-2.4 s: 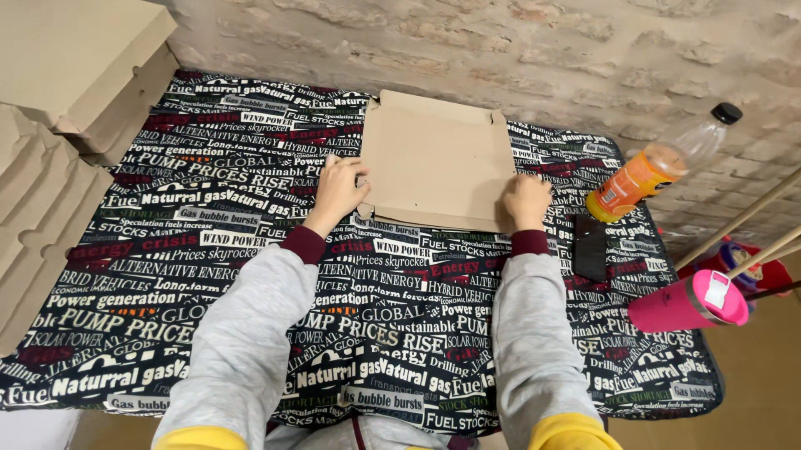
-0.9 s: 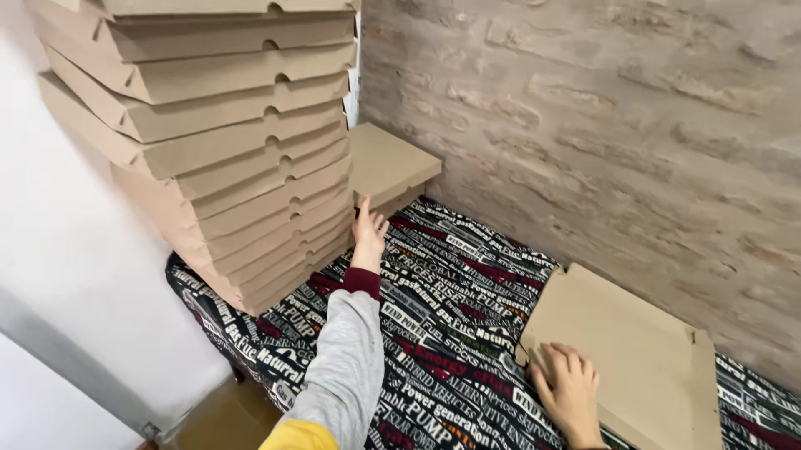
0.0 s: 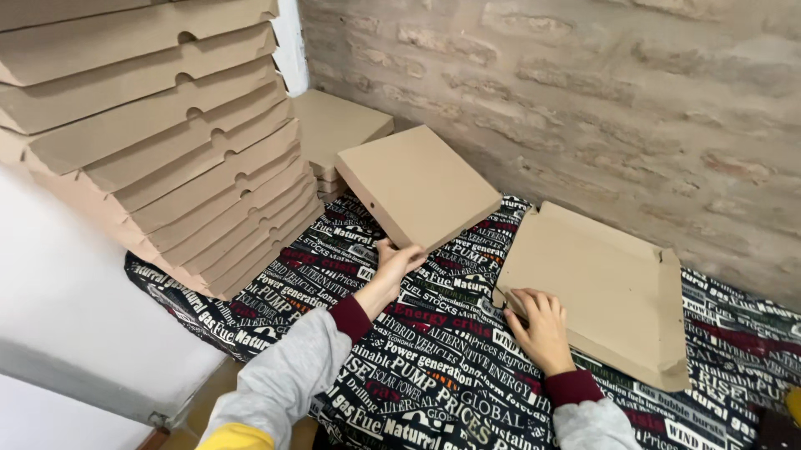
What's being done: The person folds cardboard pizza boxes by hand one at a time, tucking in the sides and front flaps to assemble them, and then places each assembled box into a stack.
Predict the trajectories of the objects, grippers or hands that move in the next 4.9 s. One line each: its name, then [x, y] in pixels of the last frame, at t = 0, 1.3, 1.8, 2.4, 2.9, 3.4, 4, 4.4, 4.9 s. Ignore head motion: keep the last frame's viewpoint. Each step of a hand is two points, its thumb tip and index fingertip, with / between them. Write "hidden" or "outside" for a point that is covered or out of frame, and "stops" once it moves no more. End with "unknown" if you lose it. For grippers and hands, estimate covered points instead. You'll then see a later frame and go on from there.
cardboard pizza box lid: [418, 185] [411, 201] [417, 181] [522, 195] [647, 281] [490, 280] [437, 268] [437, 273] [428, 265]
cardboard pizza box base tray: hidden [422, 242] [422, 242] [422, 242] [402, 222] [424, 195] stops
left hand: [423, 248]/[398, 239] [405, 241]/[396, 249] [417, 200]/[412, 199] [574, 274]/[576, 256] [438, 277]/[437, 269] [390, 173]/[409, 155] [554, 295]/[568, 282] [566, 306]/[583, 301] [492, 264]/[528, 261]
right hand: [505, 311]/[511, 291] [504, 314]/[510, 296] [505, 316]/[511, 297] [569, 290]/[629, 274] [796, 329]/outside [625, 305]/[633, 304] [600, 328]/[631, 309] [611, 314]/[611, 312] [599, 346]/[616, 306]

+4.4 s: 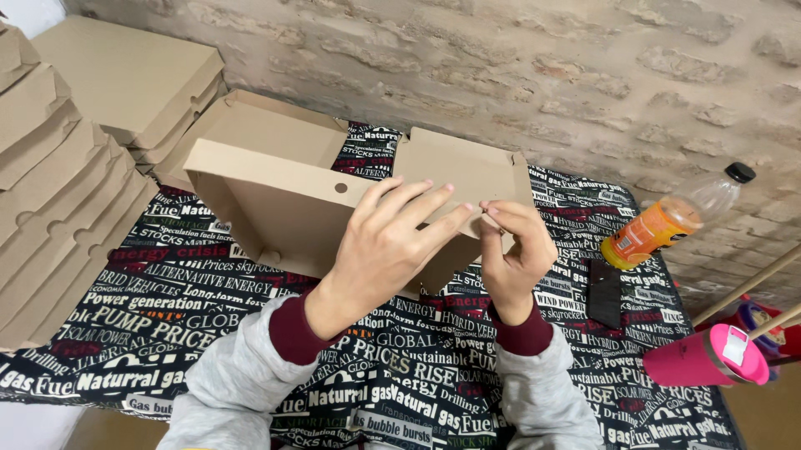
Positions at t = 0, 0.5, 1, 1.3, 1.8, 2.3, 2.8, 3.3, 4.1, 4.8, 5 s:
cardboard pizza box lid: [319, 219] [308, 213] [337, 134] [391, 114] [384, 210] [349, 211] [337, 211] [381, 186] [336, 211] [332, 215] [324, 215]
left hand: [452, 217]/[466, 208] [376, 194]/[410, 182] [164, 73]/[169, 81] [235, 96]/[192, 74] [347, 178]/[381, 127] [459, 217]/[461, 193] [454, 219]/[465, 196] [226, 129]/[234, 116] [444, 205]/[455, 187] [448, 210]/[430, 206] [447, 202]/[426, 199]
right hand: [489, 214]/[489, 212] [486, 246]/[493, 205] [488, 210]/[508, 167] [525, 185]/[534, 174] [499, 213]/[483, 175] [478, 205]/[478, 185] [497, 212]/[476, 190] [488, 212]/[483, 186] [467, 205]/[484, 194] [507, 216]/[479, 210] [441, 259]/[455, 197]

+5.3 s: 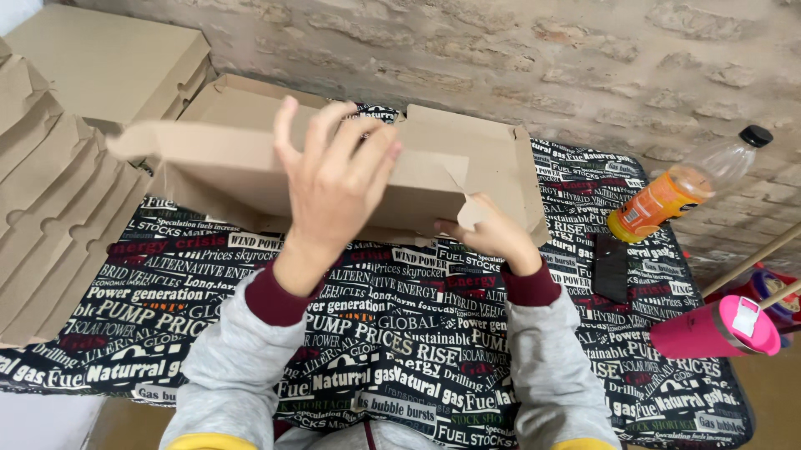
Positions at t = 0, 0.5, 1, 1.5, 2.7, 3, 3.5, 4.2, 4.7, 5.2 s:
cardboard pizza box lid: [307, 188] [409, 121] [459, 164] [466, 174] [430, 199] stops
cardboard pizza box base tray: [244, 106] [244, 106] [244, 106] [244, 106] [207, 145] outside [255, 186] [260, 209] [272, 208] [277, 88]
left hand: [398, 139]/[393, 132] [290, 105]/[227, 51] [386, 177]/[380, 169] [393, 200]/[390, 189] [311, 192]/[303, 186] [362, 145]/[357, 145] [392, 176]/[396, 168] [382, 181]/[388, 167] [271, 146]/[303, 132] [138, 60]/[137, 83]
right hand: [434, 221]/[434, 209] [489, 161]/[489, 166] [529, 194]/[537, 173] [537, 214]/[554, 182] [446, 193]/[447, 169] [395, 204]/[396, 171] [419, 189]/[422, 124] [423, 182]/[398, 166] [406, 210]/[407, 176] [459, 149]/[479, 115]

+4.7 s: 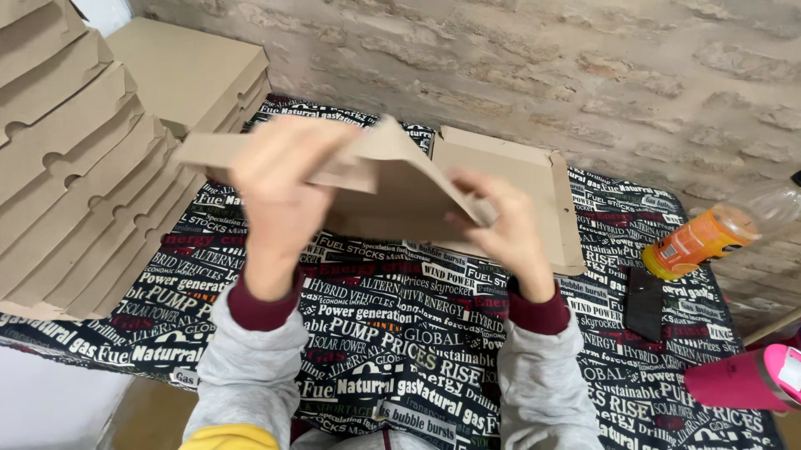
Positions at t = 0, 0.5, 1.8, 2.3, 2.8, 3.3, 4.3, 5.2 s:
cardboard pizza box base tray: [363, 194] [372, 95] [361, 193] [339, 188] [390, 170] [462, 169] [501, 195] [501, 202]
left hand: [334, 148]/[367, 137] [223, 67]/[216, 87] [454, 185]/[452, 181] [452, 192]/[454, 160] [310, 117]/[263, 70] [374, 170]/[374, 161] [441, 227]/[435, 192] [434, 247]/[430, 215]
right hand: [446, 220]/[450, 187] [502, 166]/[524, 135] [500, 194]/[479, 180] [476, 234]/[475, 177] [441, 264]/[442, 256] [531, 233]/[540, 219] [568, 250]/[587, 226] [519, 266]/[562, 239]

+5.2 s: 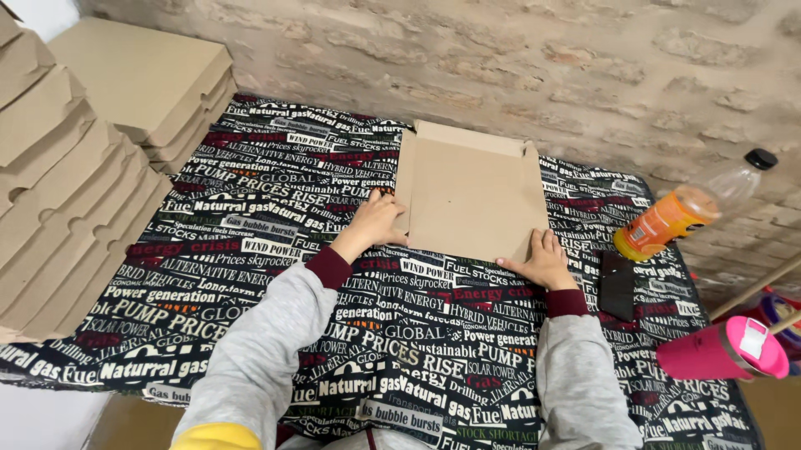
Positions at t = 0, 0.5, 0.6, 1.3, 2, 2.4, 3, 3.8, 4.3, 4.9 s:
cardboard pizza box lid: [138, 75] [138, 75] [138, 75] [138, 75] [133, 53] [139, 47] [266, 132] [278, 124] [323, 78] [473, 104]
cardboard pizza box base tray: hidden hidden hidden hidden hidden hidden hidden [268, 163] [268, 163] [299, 162]
left hand: [409, 245]/[404, 212] [408, 249]/[404, 211] [397, 230]/[393, 201] [155, 121]/[157, 130] [118, 87]/[140, 104] [147, 86]/[153, 95] [309, 186]/[286, 197] [312, 164]/[306, 173] [400, 113]/[397, 127] [351, 205]/[349, 201]
right hand: [494, 259]/[535, 230] [472, 266]/[498, 222] [461, 266]/[474, 222] [404, 292]/[397, 266] [402, 280]/[396, 260] [393, 265]/[390, 253] [396, 278]/[391, 261] [403, 282]/[397, 265] [436, 163]/[450, 121] [561, 154]/[569, 141]

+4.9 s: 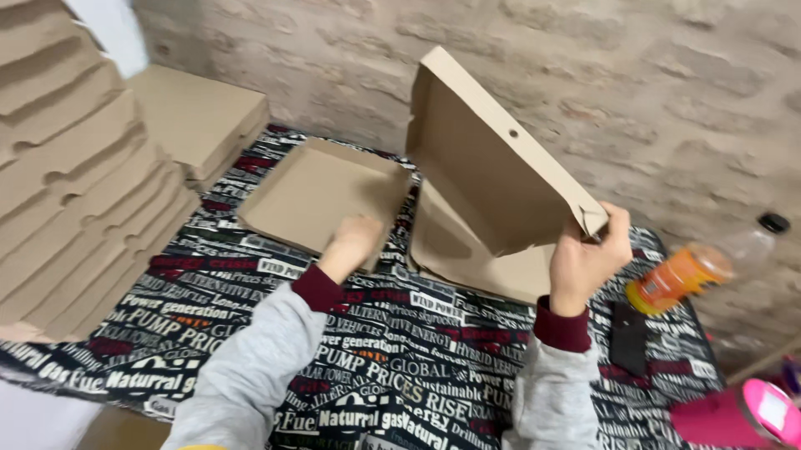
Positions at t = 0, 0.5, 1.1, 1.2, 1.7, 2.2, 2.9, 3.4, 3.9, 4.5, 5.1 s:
cardboard pizza box lid: [501, 162] [475, 195] [343, 226] [341, 227] [343, 230] [338, 238] [397, 220] [378, 214] [368, 158] [387, 245] [357, 237]
cardboard pizza box base tray: [325, 200] [308, 167] [326, 151] stops
left hand: [370, 244]/[368, 240] [354, 223]/[354, 217] [439, 230]/[442, 197] [456, 238]/[466, 211] [461, 236]/[475, 209] [467, 242]/[478, 222] [319, 178]/[349, 162] [264, 111]/[263, 113] [238, 123]/[227, 116] [308, 190]/[238, 171] [479, 232]/[485, 214]
right hand: [585, 215]/[593, 204] [579, 226]/[588, 219] [467, 231]/[473, 216] [460, 236]/[472, 208] [477, 238]/[486, 216] [500, 232]/[495, 224] [499, 279]/[518, 221] [552, 257]/[530, 204] [482, 269]/[491, 212] [515, 229]/[509, 220] [496, 233]/[494, 209]

